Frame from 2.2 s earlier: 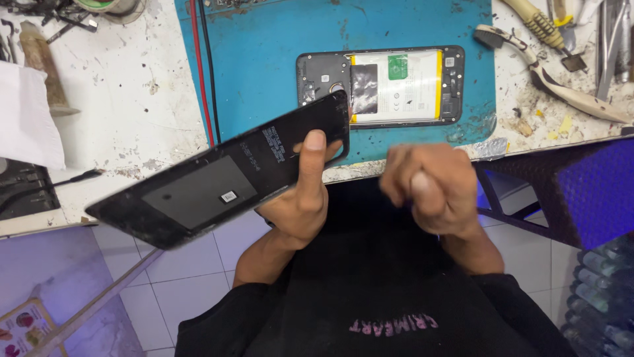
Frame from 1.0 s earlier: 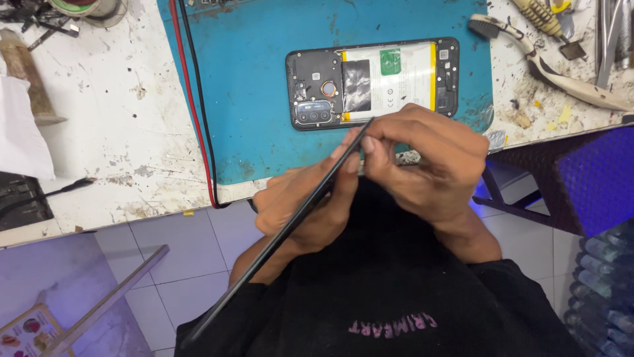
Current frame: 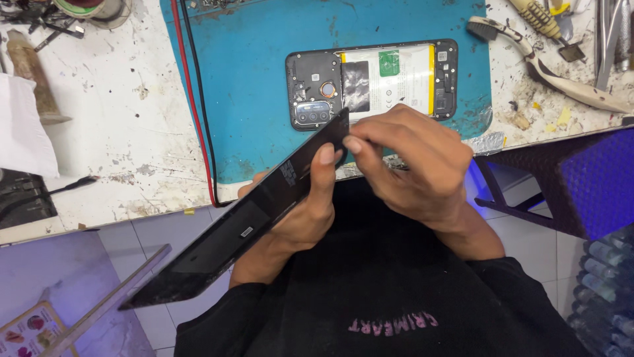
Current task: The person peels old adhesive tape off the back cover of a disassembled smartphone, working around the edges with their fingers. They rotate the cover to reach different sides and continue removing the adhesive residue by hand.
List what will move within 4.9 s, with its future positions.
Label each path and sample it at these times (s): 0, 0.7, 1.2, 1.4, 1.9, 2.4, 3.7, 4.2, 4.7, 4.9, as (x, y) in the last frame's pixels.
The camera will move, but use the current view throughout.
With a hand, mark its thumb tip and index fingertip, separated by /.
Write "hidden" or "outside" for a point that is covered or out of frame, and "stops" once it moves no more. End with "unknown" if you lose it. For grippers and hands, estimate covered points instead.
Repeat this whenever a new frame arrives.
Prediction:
black smartphone back cover: (256, 210) (244, 169) (279, 219) (254, 206) (254, 172) (271, 161) (288, 171) (287, 177) (301, 185) (275, 168)
left hand: (340, 152)/(338, 140) (339, 160)/(330, 157) (353, 167)/(347, 149) (347, 156)/(344, 147) (347, 157)/(339, 155) (362, 161)/(355, 134) (370, 116)/(374, 102) (370, 118)/(369, 105) (372, 113)/(367, 104) (361, 114)/(355, 108)
right hand: (351, 133)/(359, 127) (379, 178)/(388, 154) (376, 137)/(378, 131) (363, 144)/(366, 135) (378, 144)/(390, 148) (407, 161)/(417, 146) (404, 79)/(409, 73) (399, 89)/(401, 85) (400, 84)/(402, 78) (393, 90)/(389, 81)

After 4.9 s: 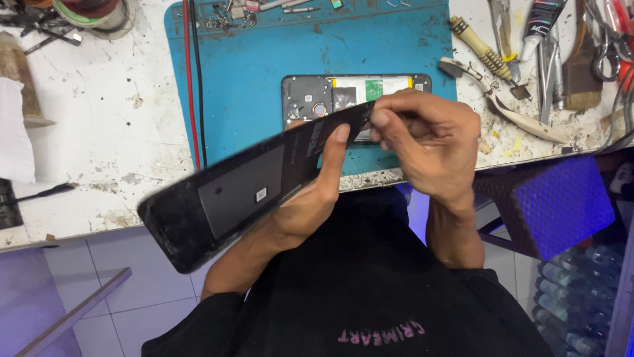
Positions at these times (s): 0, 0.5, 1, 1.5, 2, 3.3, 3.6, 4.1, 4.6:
black smartphone back cover: (263, 181) (261, 184) (280, 189) (268, 128) (312, 133) (322, 250) (324, 255) (321, 252) (323, 249)
left hand: (348, 133)/(343, 128) (344, 139)/(337, 130) (364, 157)/(364, 142) (349, 168)/(340, 158) (372, 184)/(369, 160) (353, 214)/(345, 196) (349, 218)/(335, 214) (352, 218)/(347, 200) (355, 207)/(350, 193)
right hand: (375, 114)/(372, 106) (378, 121)/(381, 110) (376, 124)/(386, 127) (416, 164)/(430, 182) (391, 164)/(397, 153) (349, 180)/(355, 175) (352, 187)/(356, 178) (354, 196)/(355, 187) (350, 182)/(355, 175)

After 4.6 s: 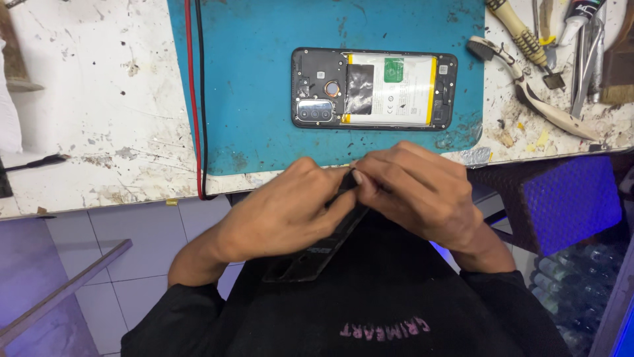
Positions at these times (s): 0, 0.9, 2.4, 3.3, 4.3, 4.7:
black smartphone back cover: (325, 236) (333, 219) (340, 180) (342, 177) (344, 190) (343, 177)
left hand: (360, 195)/(356, 180) (365, 184)/(365, 173) (362, 170)/(360, 159) (358, 175)/(358, 160) (363, 163)/(363, 138) (363, 173)/(360, 138)
right hand: (358, 168)/(364, 162) (381, 146)/(383, 147) (370, 145)/(374, 135) (353, 134)/(360, 125) (370, 128)/(374, 124) (361, 132)/(367, 123)

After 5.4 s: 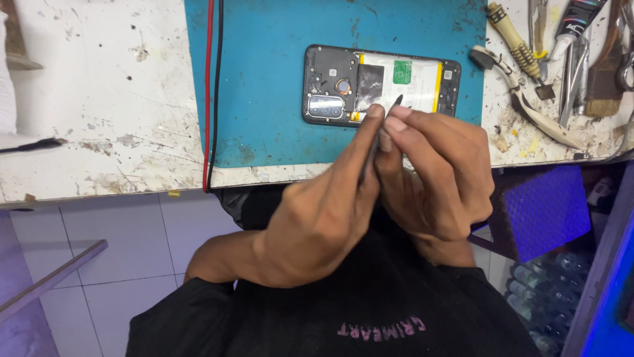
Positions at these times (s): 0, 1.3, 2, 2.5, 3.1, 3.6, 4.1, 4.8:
black smartphone back cover: (371, 159) (346, 188) (308, 186) (339, 200) (342, 163) (353, 165) stops
left hand: (374, 162)/(364, 118) (353, 165)/(353, 145) (310, 156)/(310, 141) (351, 163)/(347, 156) (345, 118)/(345, 108) (373, 155)/(373, 138) (377, 156)/(373, 155) (374, 155)/(378, 137)
right hand: (386, 126)/(401, 124) (380, 167)/(404, 132) (400, 209)/(414, 199) (429, 186)/(425, 189) (423, 161)/(426, 144) (380, 155)/(393, 137) (386, 140)/(391, 128) (381, 132)/(387, 121)

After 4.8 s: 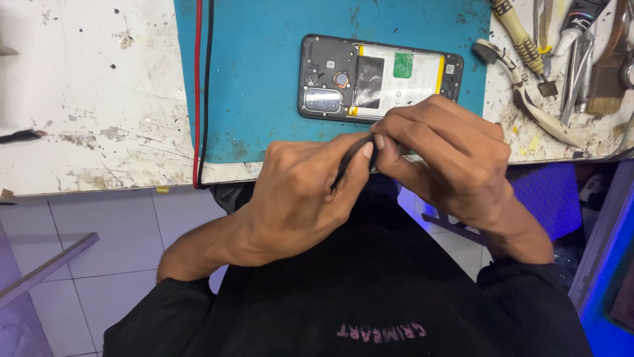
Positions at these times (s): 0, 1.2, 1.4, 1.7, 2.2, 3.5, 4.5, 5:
black smartphone back cover: (347, 164) (347, 162) (345, 167) (338, 160) (349, 153) (333, 173) (336, 178) (336, 178)
left hand: (372, 152)/(376, 133) (362, 138)/(370, 120) (355, 136)/(363, 117) (355, 141)/(360, 118) (357, 142)/(362, 106) (335, 132)/(339, 116) (362, 160)/(360, 142) (360, 161)/(362, 146)
right hand: (379, 128)/(386, 117) (384, 112)/(381, 103) (378, 134)/(389, 114) (369, 111)/(377, 103) (377, 105)/(386, 104) (420, 198)/(430, 205) (373, 152)/(373, 136) (364, 144)/(367, 131)

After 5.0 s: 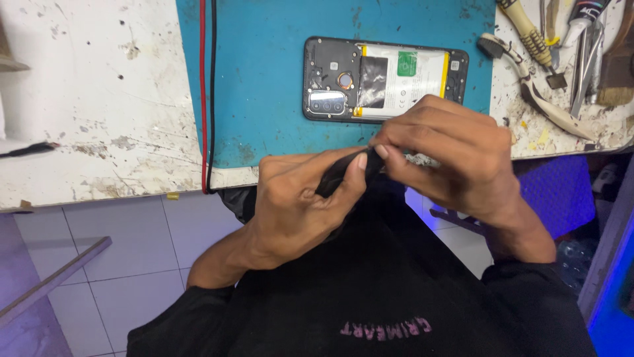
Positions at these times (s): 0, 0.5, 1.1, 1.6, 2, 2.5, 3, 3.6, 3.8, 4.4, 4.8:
black smartphone back cover: (343, 178) (341, 181) (339, 180) (338, 182) (338, 180) (342, 179) (338, 179) (335, 180) (338, 187) (332, 188) (339, 180)
left hand: (366, 160)/(368, 146) (360, 158)/(363, 143) (355, 152)/(355, 139) (354, 155)/(355, 145) (353, 156)/(357, 143) (358, 160)/(361, 146) (355, 154)/(357, 138) (353, 161)/(356, 143) (360, 171)/(359, 149) (352, 162)/(349, 139) (355, 161)/(357, 135)
right hand: (370, 144)/(372, 131) (383, 153)/(382, 136) (372, 137)/(375, 121) (379, 156)/(374, 136) (378, 146)/(375, 129) (382, 141)/(384, 127) (384, 153)/(382, 137) (374, 159)/(379, 143) (370, 143)/(381, 137) (358, 143)/(364, 132) (378, 121)/(384, 119)

